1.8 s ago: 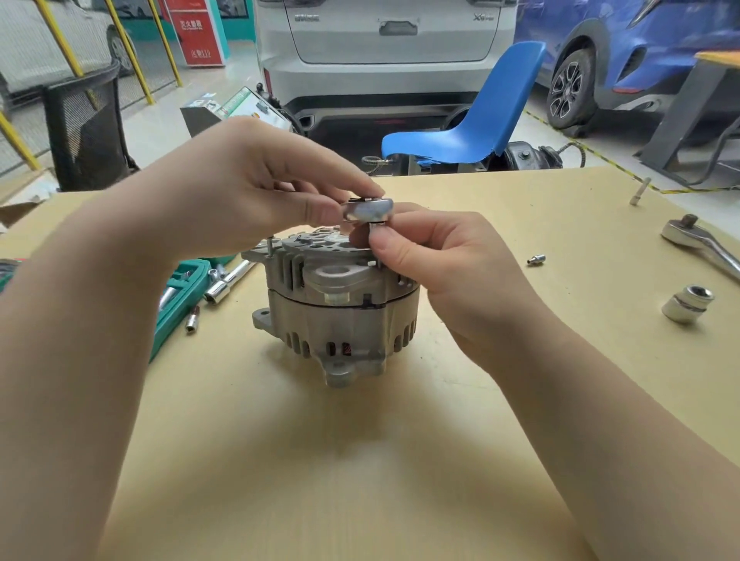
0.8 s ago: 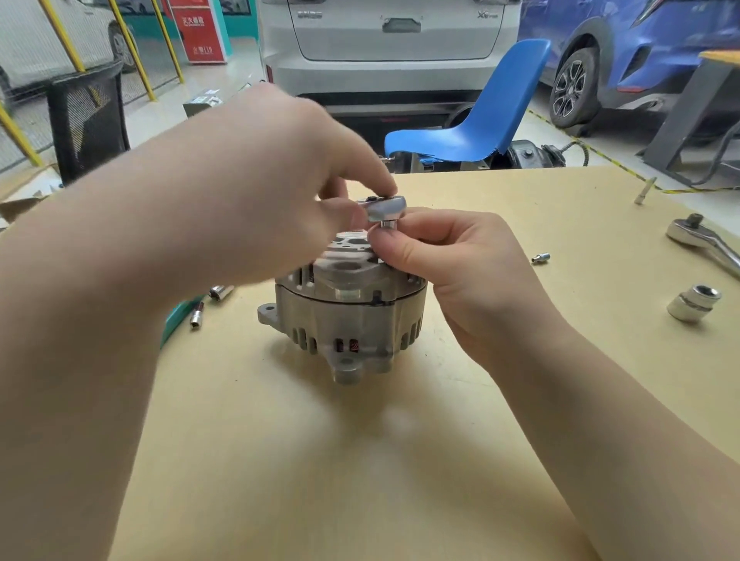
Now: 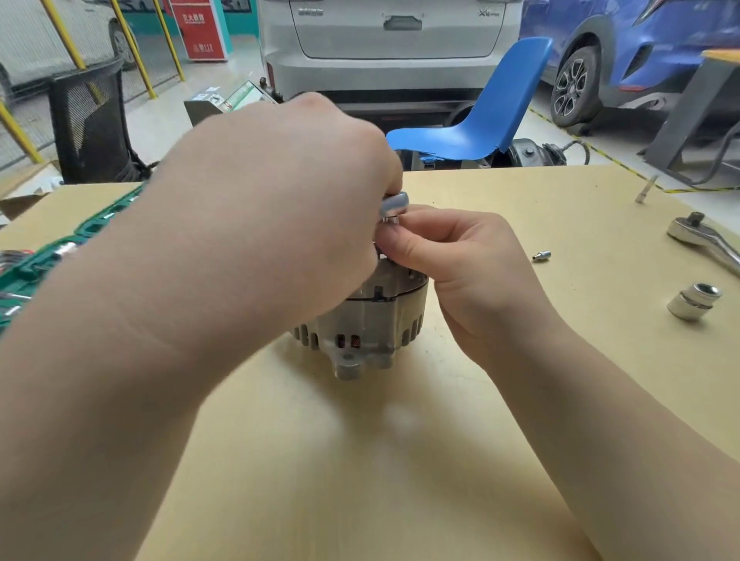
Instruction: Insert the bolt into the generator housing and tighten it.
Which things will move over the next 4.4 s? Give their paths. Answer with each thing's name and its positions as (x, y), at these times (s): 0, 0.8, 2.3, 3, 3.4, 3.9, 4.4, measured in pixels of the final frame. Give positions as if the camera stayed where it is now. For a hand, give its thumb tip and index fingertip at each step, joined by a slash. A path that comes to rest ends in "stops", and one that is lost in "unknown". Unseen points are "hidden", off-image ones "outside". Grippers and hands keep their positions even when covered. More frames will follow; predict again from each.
small ratchet wrench with dark green handle: (393, 206) (398, 204) (401, 209) (406, 212) stops
left hand: (376, 192)/(408, 174) (384, 187)/(426, 174) (369, 203)/(404, 206) (385, 207)/(429, 194) (377, 210)/(424, 189) (392, 210)/(432, 200) (373, 213)/(421, 185)
right hand: (383, 232)/(372, 229) (385, 236)/(389, 250) (397, 235)/(379, 236) (402, 248)/(381, 233) (409, 234)/(383, 233) (397, 239)/(394, 247) (409, 243)/(388, 240)

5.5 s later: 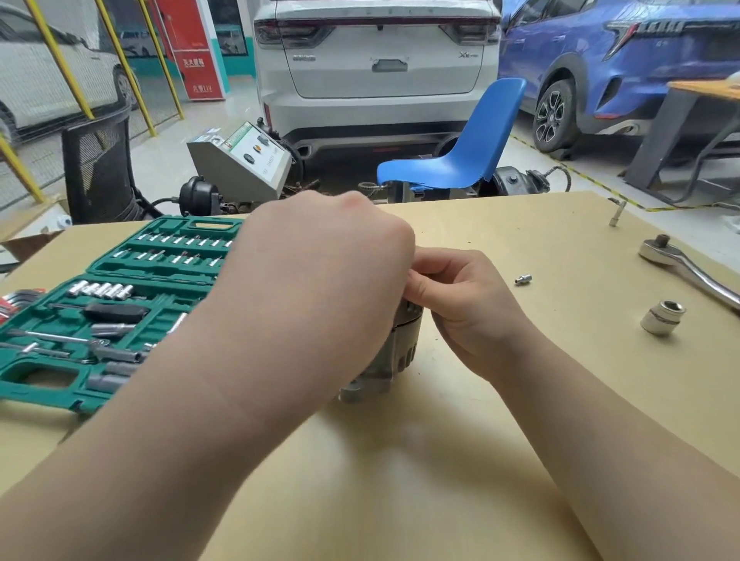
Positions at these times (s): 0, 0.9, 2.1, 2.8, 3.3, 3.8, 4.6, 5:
small ratchet wrench with dark green handle: hidden (405, 259) (404, 257) (366, 260) (385, 251) (387, 247) (439, 338) (408, 225)
gray metal generator housing: (391, 347) (391, 347) (391, 347) (377, 339) (373, 338) (372, 342) (358, 321) (367, 328)
left hand: (383, 265)/(391, 256) (400, 250)/(421, 248) (379, 248)/(435, 235) (390, 276)/(367, 196) (391, 286)/(338, 183) (388, 282)/(305, 170) (345, 247)/(360, 262) (394, 297)/(384, 270)
right hand: (396, 273)/(377, 270) (392, 286)/(383, 272) (427, 235)/(409, 218) (424, 280)/(408, 268) (442, 299)/(433, 281) (441, 294)/(410, 294) (423, 302)/(434, 315) (415, 234)/(400, 238)

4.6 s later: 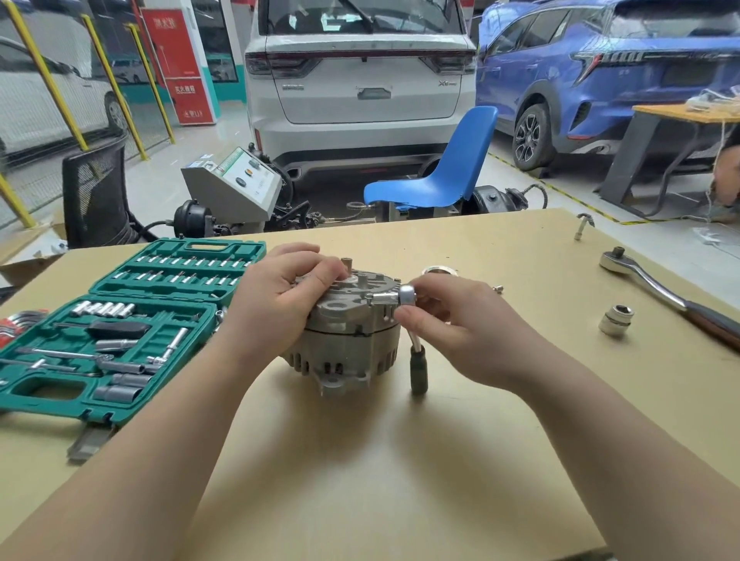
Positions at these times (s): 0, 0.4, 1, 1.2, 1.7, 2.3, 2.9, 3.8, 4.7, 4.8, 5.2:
small ratchet wrench with dark green handle: (414, 340) (384, 244) (365, 261) (361, 262) (357, 262) (355, 264) (352, 265) (349, 264) (421, 269) (416, 275) (415, 261)
left hand: (331, 264)/(345, 276) (373, 305)/(365, 283) (373, 296)/(370, 283) (368, 287)/(366, 277) (371, 273)/(371, 270) (369, 278)/(368, 276) (374, 284)/(365, 278) (370, 286)/(357, 287) (364, 282)/(356, 279) (359, 278)/(353, 280) (355, 280)/(351, 277)
right hand: (399, 309)/(409, 321) (389, 251)/(377, 255) (364, 260)/(365, 258) (361, 264)/(360, 261) (356, 269)/(348, 263) (355, 272)/(346, 264) (350, 275)/(346, 264) (342, 272)/(365, 264) (333, 273)/(361, 269) (328, 275)/(364, 265) (328, 280)/(345, 266)

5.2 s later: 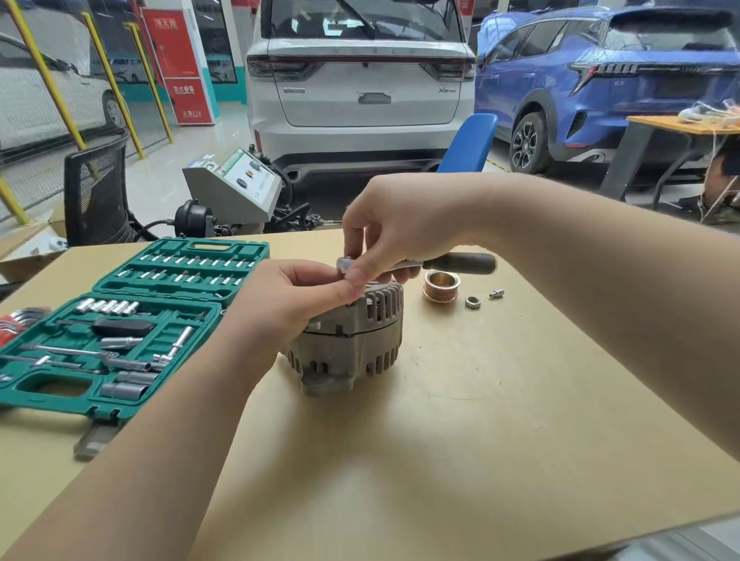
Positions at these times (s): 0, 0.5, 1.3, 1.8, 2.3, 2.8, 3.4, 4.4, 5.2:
small ratchet wrench with dark green handle: (423, 264) (401, 263) (340, 266) (343, 267) (343, 268) (344, 268) (409, 262) (419, 268) (342, 268)
right hand: (338, 281)/(355, 267) (335, 278)/(348, 266) (332, 269)/(351, 267) (338, 271)/(338, 265) (339, 279)/(340, 265) (343, 282)/(341, 266) (344, 282)/(348, 267) (331, 288)/(360, 272) (338, 285)/(339, 271)

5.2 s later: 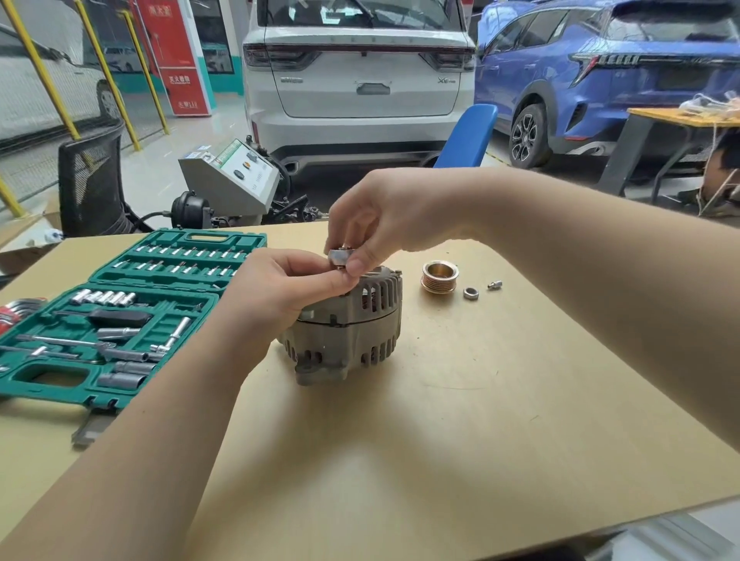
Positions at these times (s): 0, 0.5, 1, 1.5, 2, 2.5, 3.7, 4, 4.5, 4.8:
small ratchet wrench with dark green handle: (340, 257) (396, 252) (412, 253) (419, 254) (419, 259) (417, 260) (339, 256) (413, 262) stops
left hand: (359, 269)/(352, 272) (360, 264)/(352, 273) (361, 267)/(354, 274) (356, 270)/(353, 273) (359, 270)/(355, 273) (358, 273)/(354, 270) (346, 273)/(345, 275) stops
right hand: (336, 274)/(338, 259) (333, 274)/(342, 258) (330, 274)/(349, 259) (327, 268)/(350, 258) (325, 273)/(361, 261) (326, 272)/(364, 261) (345, 258)/(325, 253) (327, 261)/(363, 263) (322, 265)/(355, 258) (323, 265)/(356, 260)

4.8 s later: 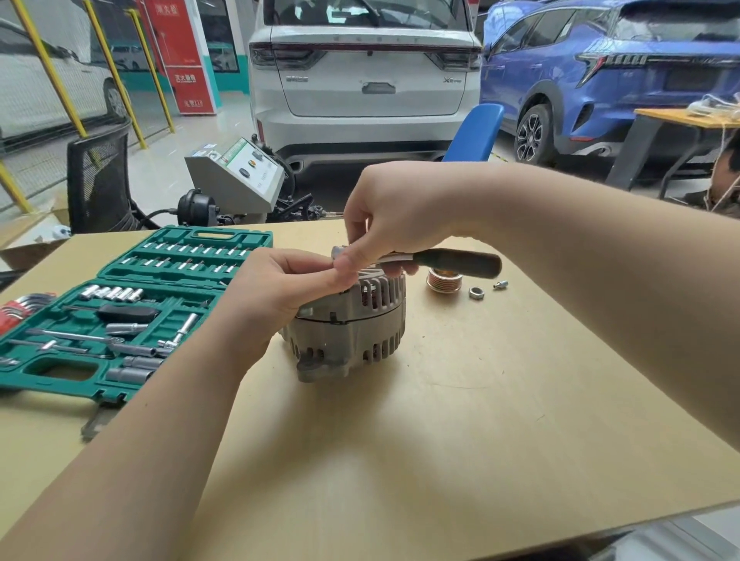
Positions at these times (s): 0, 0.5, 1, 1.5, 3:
small ratchet wrench with dark green handle: (416, 257) (416, 256) (417, 256) (424, 253) (338, 257)
right hand: (331, 263)/(363, 259) (333, 270)/(363, 261) (328, 266)/(366, 259) (327, 265)/(359, 259) (327, 251)/(338, 258)

